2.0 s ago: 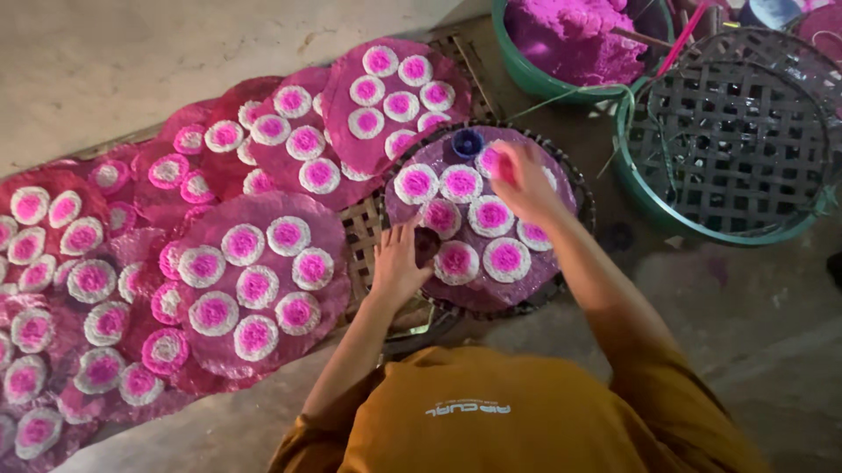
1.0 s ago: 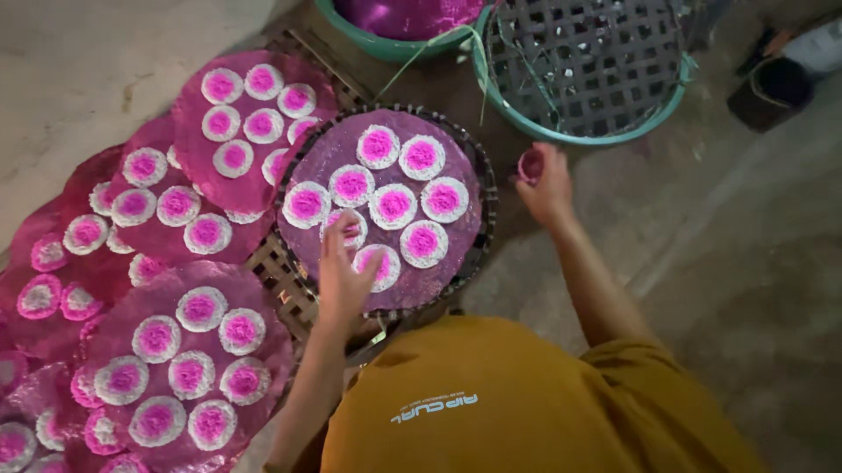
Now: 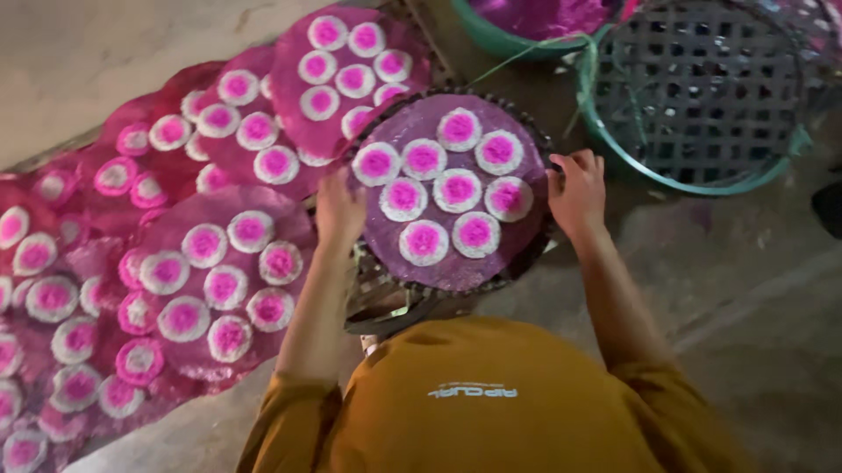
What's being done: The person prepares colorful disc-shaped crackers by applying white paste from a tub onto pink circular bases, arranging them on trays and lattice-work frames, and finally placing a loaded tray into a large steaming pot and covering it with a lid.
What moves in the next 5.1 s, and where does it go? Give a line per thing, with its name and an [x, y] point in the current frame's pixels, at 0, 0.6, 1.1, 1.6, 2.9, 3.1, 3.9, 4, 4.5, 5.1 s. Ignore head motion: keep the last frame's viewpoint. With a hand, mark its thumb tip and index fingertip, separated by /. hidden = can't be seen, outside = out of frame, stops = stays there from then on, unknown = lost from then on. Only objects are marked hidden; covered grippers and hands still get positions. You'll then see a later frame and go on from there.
mauve mesh sheet with pink-centered crackers: [450, 193] [460, 199] [396, 202] [224, 286] [225, 255] stops
dark woven bamboo tray: [454, 197] [454, 197] [454, 197] [427, 197] [713, 93] [686, 88] stops
small gold cup: hidden hidden hidden hidden [463, 102] [463, 102] [492, 227] [488, 248] [559, 206] hidden
small bronze cup: hidden hidden hidden hidden [361, 209] [354, 215] [465, 251] [471, 258] [564, 206] [563, 219]
small indigo cup: hidden hidden hidden hidden [477, 266] [477, 266] [519, 233] [524, 229] [549, 209] hidden
left hand: [360, 189]/[346, 170] [367, 191]/[364, 173] [283, 179]/[276, 145] [223, 276]/[221, 258] [378, 181]/[355, 151] [374, 218]/[336, 186] [470, 278]/[482, 241] [468, 278]/[478, 235] [487, 241]/[468, 187] [357, 210]/[340, 199]
right hand: [550, 174]/[552, 160] [542, 162]/[547, 157] [472, 157]/[476, 149] [504, 184]/[512, 166] [757, 194]/[794, 198] [543, 147]/[556, 130] [487, 237]/[478, 203] [482, 266]/[475, 218] [542, 217]/[565, 185] [550, 206]/[561, 189]

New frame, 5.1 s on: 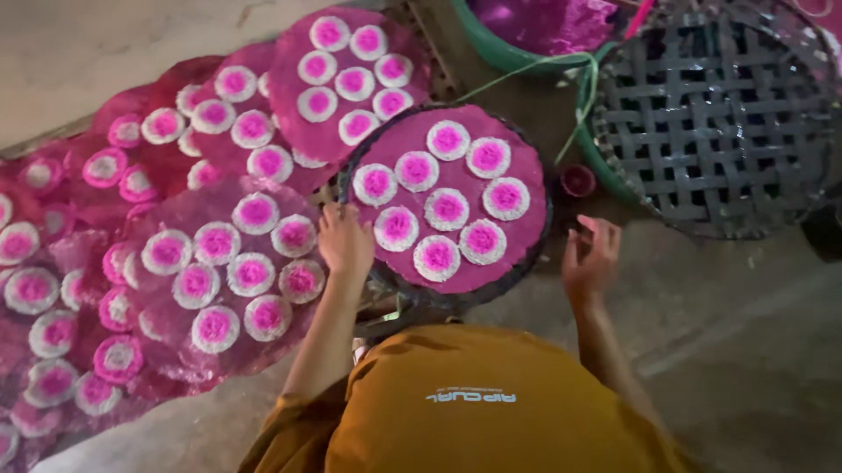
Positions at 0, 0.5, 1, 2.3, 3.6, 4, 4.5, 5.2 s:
pink mesh sheet with pink-centered crackers: [445, 201] [442, 209] [444, 205] [345, 44] stops
dark woven bamboo tray with crumbs: [445, 208] [445, 208] [445, 208] [435, 192] [482, 145] [688, 71] [640, 93] [640, 93]
small bronze cup: [579, 242] hidden hidden hidden hidden [555, 183] hidden hidden
small purple cup: hidden hidden hidden hidden hidden [361, 207] [448, 239] hidden
small dark blue cup: hidden hidden hidden hidden hidden [506, 131] [486, 135] [520, 189]
left hand: [366, 223]/[350, 211] [354, 212]/[346, 203] [368, 222]/[348, 200] [310, 125]/[307, 123] [339, 169]/[338, 148] [377, 211]/[355, 176] [447, 261]/[444, 217] [476, 243]/[448, 181]
right hand: [567, 229]/[579, 212] [521, 179]/[523, 168] [518, 166]/[528, 157] [486, 118]/[489, 97] [590, 216]/[609, 201] [709, 172]/[746, 172] [484, 153]/[481, 108] [512, 200]/[525, 159]

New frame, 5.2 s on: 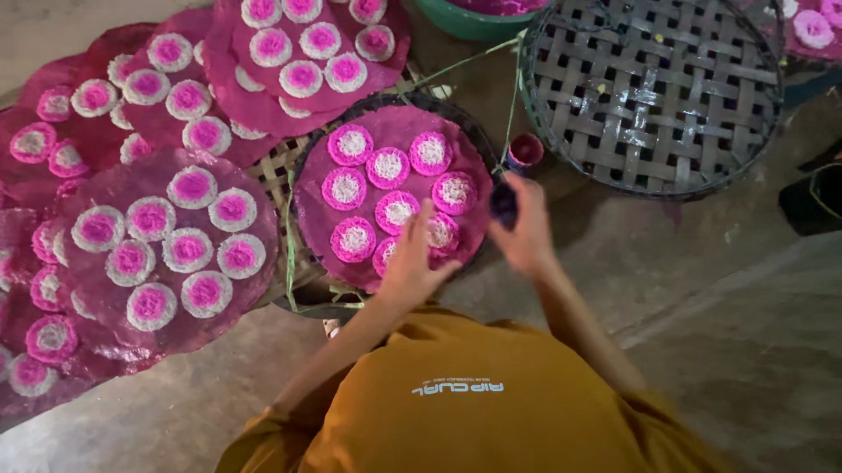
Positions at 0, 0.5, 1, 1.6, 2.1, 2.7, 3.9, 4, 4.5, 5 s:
pink mesh sheet with white-centered crackers: [392, 197] [392, 197] [387, 224] [402, 224] [408, 223] [221, 222] [212, 202] [212, 202] [212, 202] hidden
dark woven bamboo tray with green strings: [395, 192] [395, 192] [395, 192] [395, 192] [395, 192] [395, 192] [412, 174] [443, 137] outside outside
small dark blue cup: [504, 204] [528, 202] [553, 204] [553, 204] [553, 204] [553, 204] [553, 204] [553, 204] [553, 204] hidden
left hand: [452, 269]/[422, 204] [323, 239]/[297, 216] [310, 254]/[285, 226] [321, 224]/[306, 211] [312, 207]/[310, 195] [103, 270]/[92, 265] [306, 263]/[278, 242] [332, 253]/[307, 231] [749, 128]/[726, 65] outside
right hand: [489, 223]/[503, 181] [496, 212]/[523, 185] [458, 174]/[466, 161] [466, 185]/[476, 177] [444, 166]/[449, 164] [352, 167]/[348, 153] [543, 246]/[548, 208] [589, 241]/[593, 204] outside outside

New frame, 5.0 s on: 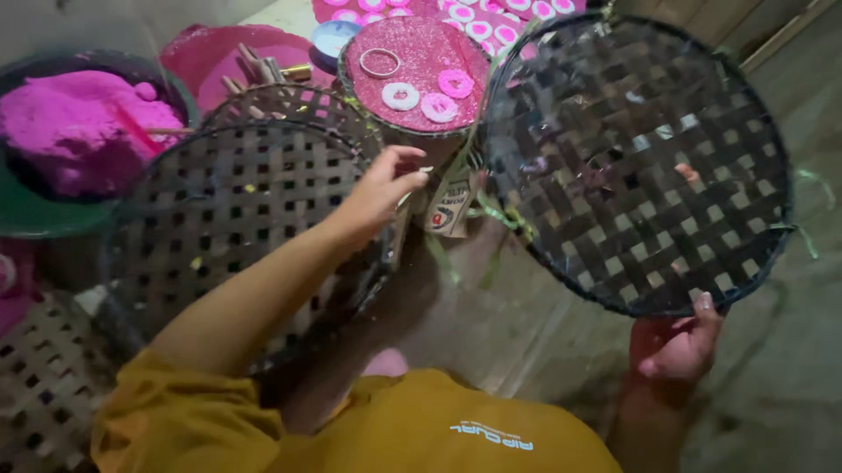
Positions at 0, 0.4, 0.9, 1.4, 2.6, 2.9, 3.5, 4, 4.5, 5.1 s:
dark woven bamboo tray with green strings: [638, 164] [695, 82] [604, 39] [584, 11] outside outside [648, 64] [435, 131] [348, 152] [310, 197]
tray with red mesh and ring-shaped crackers: [414, 74] [414, 74] [414, 74] [440, 93] [262, 50] [233, 60] [208, 37] stops
left hand: [420, 179]/[420, 158] [475, 158]/[476, 140] [427, 178]/[412, 175] [429, 165]/[414, 164] [273, 105]/[254, 127] [243, 111]/[231, 130] [485, 86]/[471, 65] [364, 201]/[356, 197] [351, 154]/[318, 137] [453, 94]/[450, 84]
right hand: [708, 300]/[704, 262] [761, 206]/[753, 176] [715, 107]/[709, 88] [699, 36]/[690, 19] [704, 41]/[703, 28] [718, 33]/[712, 20] [733, 106]/[733, 90] [547, 103]/[535, 86] [444, 140]/[433, 136] [511, 102]/[512, 98]

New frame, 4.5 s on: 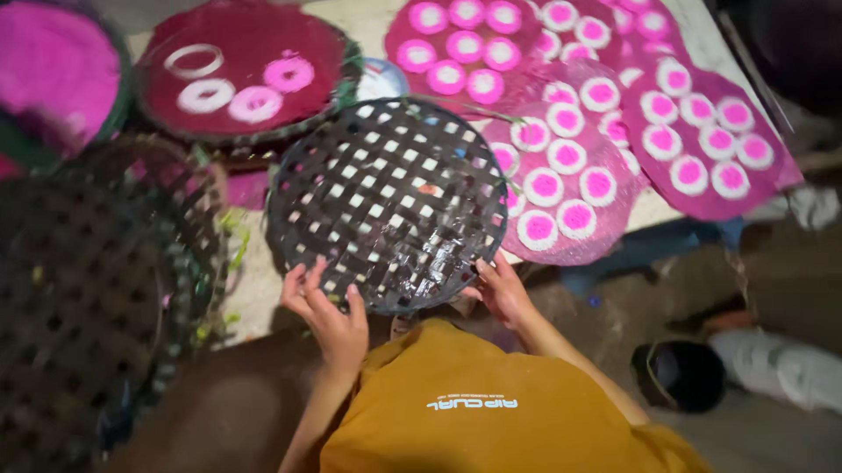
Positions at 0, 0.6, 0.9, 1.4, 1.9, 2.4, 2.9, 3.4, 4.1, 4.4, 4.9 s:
dark woven bamboo tray with green strings: [388, 205] [460, 192] stops
pale pink mesh sheet with pink-centered crackers: [559, 173] [559, 173] [559, 173] [559, 173] [548, 155] [572, 146] [765, 47] [501, 170] [488, 182] stops
left hand: [353, 287]/[318, 261] [518, 204]/[521, 185] [510, 140]/[481, 130] [458, 118]/[455, 112] [462, 140]/[455, 131] [507, 112]/[503, 108] [620, 20]/[616, 10] [404, 165]/[399, 159] [415, 193]/[415, 176] [412, 194]/[411, 167] [405, 201]/[403, 180]
right hand: [485, 261]/[476, 245] [592, 213]/[596, 207] [604, 209]/[606, 211] [605, 204]/[606, 203] [607, 201]/[607, 198] [618, 183]/[626, 184] outside [591, 127]/[594, 119] [447, 179]/[430, 168] [456, 167]/[437, 151] [459, 153]/[445, 142]

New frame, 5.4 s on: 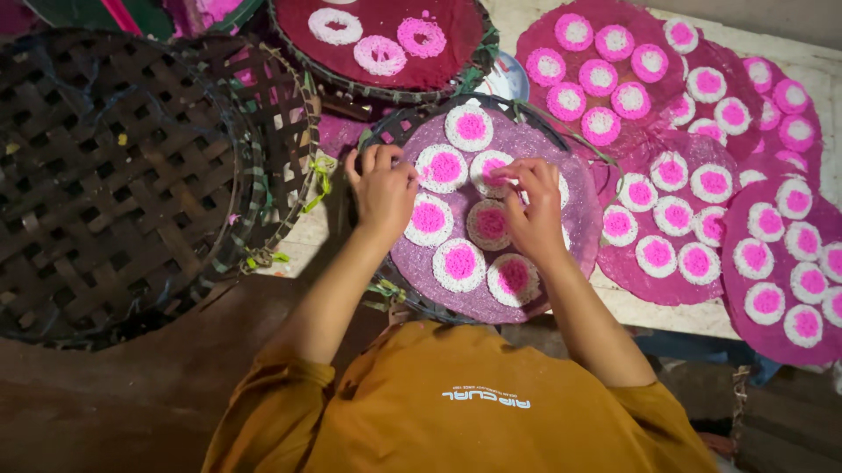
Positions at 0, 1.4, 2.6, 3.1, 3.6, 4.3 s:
small bronze cup: hidden hidden hidden outside [194, 407] [268, 312]
small indigo cup: hidden hidden hidden outside [162, 400] [265, 324]
small purple cup: hidden hidden hidden outside [301, 356] [373, 291]
small orange cup: hidden hidden hidden outside [278, 359] hidden
small dark blue cup: hidden hidden [87, 262] outside [237, 420] [361, 311]
left hand: [414, 180]/[411, 177] [126, 436]/[122, 407] [101, 264]/[68, 248] outside [187, 440]/[198, 350] [250, 315]/[269, 295]
right hand: [511, 190]/[497, 173] [491, 271]/[486, 265] [322, 257]/[328, 252] [164, 326]/[150, 304] [237, 443]/[202, 382] [362, 340]/[356, 284]

